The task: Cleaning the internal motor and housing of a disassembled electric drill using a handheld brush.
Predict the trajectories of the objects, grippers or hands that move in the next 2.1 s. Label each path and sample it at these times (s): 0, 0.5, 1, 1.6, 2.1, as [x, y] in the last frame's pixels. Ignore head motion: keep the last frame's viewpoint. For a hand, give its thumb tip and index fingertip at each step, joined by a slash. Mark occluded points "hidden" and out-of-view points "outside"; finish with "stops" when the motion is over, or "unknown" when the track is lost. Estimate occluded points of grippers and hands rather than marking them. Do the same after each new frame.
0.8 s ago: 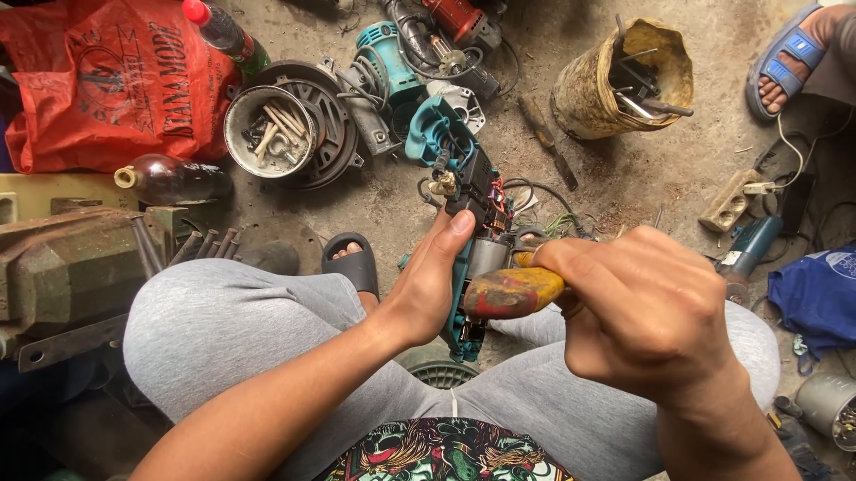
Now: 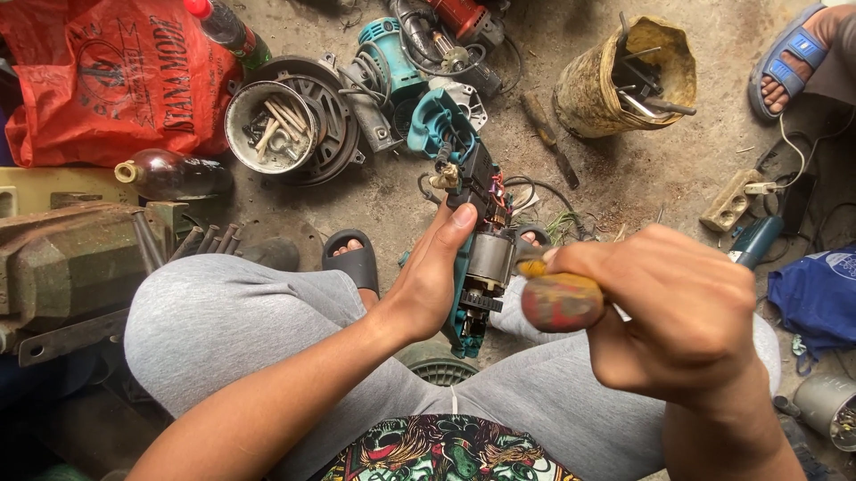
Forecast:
opened teal electric drill: [471, 223] [472, 225] [485, 234] [486, 231] [478, 226]
brush with yellow and red handle: [551, 283] [534, 302] [720, 252] [638, 280] [538, 306]
left hand: [462, 213]/[494, 191] [460, 215]/[489, 183] [446, 211]/[526, 203] [452, 215]/[506, 196] [460, 209]/[507, 219]
right hand: [588, 280]/[558, 261] [581, 292]/[541, 273] [669, 273]/[726, 227] [580, 300]/[613, 282] [568, 275]/[545, 268]

